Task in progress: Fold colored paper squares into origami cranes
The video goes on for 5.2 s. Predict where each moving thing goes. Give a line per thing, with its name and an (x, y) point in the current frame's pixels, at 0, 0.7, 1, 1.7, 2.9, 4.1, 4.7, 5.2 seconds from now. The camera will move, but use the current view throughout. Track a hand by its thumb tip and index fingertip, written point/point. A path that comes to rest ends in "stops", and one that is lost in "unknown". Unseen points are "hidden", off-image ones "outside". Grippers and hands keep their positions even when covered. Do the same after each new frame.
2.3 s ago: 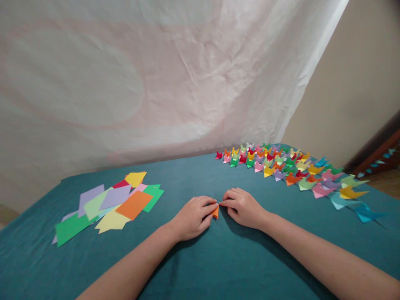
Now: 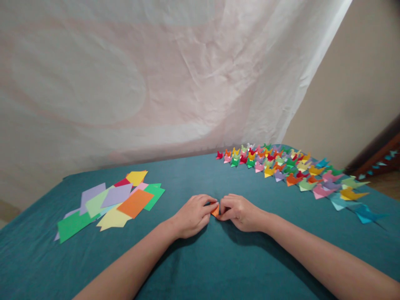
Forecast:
left hand: (210, 215)/(222, 211) (211, 222)/(217, 218) (210, 225)/(217, 223) (207, 208)/(212, 203) (206, 207)/(213, 204) (207, 205)/(210, 205) (209, 205)/(210, 204) (212, 205)/(211, 203)
right hand: (225, 216)/(220, 224) (224, 204)/(218, 208) (224, 205)/(217, 208) (223, 215)/(214, 213) (216, 206)/(212, 207) (215, 205)/(212, 209) (215, 204)/(213, 209) (216, 204)/(213, 204)

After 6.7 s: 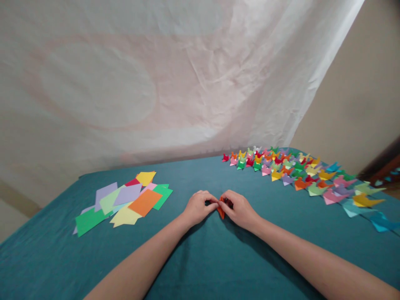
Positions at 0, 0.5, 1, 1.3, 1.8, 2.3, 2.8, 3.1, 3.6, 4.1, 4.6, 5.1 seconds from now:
left hand: (217, 205)/(219, 205) (217, 205)/(218, 206) (217, 204)/(217, 207) (217, 204)/(217, 207) (217, 206)/(218, 207) (212, 209)/(221, 207) (210, 209)/(220, 205) (209, 209)/(219, 206) (210, 207)/(221, 207) (211, 208)/(221, 207) (210, 207)/(220, 207) (219, 219)/(224, 215)
right hand: (221, 203)/(221, 205) (221, 202)/(220, 205) (222, 202)/(220, 205) (221, 201)/(219, 207) (223, 208)/(218, 207) (226, 209)/(219, 212) (230, 210)/(217, 212) (230, 210)/(217, 212) (233, 214)/(218, 214) (238, 220)/(221, 219) (243, 227)/(221, 226) (242, 225)/(222, 228)

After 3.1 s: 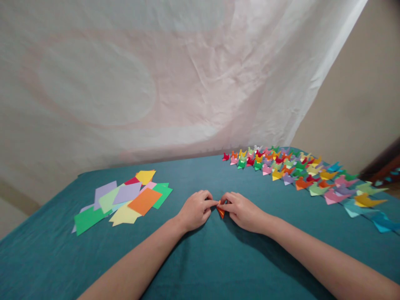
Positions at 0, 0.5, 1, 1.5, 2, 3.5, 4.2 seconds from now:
left hand: (209, 208)/(220, 205) (211, 207)/(221, 206) (211, 207)/(221, 206) (210, 207)/(220, 206) (220, 219)/(224, 214) (219, 215)/(225, 211) (219, 214)/(225, 208)
right hand: (231, 210)/(217, 211) (233, 213)/(218, 214) (239, 220)/(222, 218) (244, 226)/(222, 226) (243, 225)/(222, 228) (238, 204)/(224, 206) (236, 204)/(224, 205)

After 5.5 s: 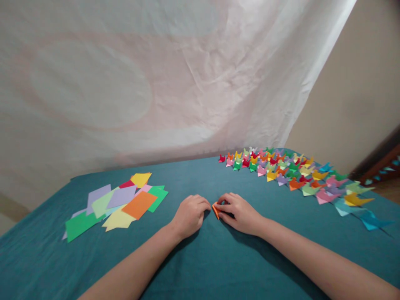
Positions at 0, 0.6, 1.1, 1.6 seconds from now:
left hand: (203, 211)/(213, 211) (211, 214)/(218, 211) (212, 216)/(219, 212) (214, 221)/(221, 215)
right hand: (221, 214)/(214, 211) (221, 215)/(215, 213) (231, 220)/(218, 222) (234, 221)/(219, 225)

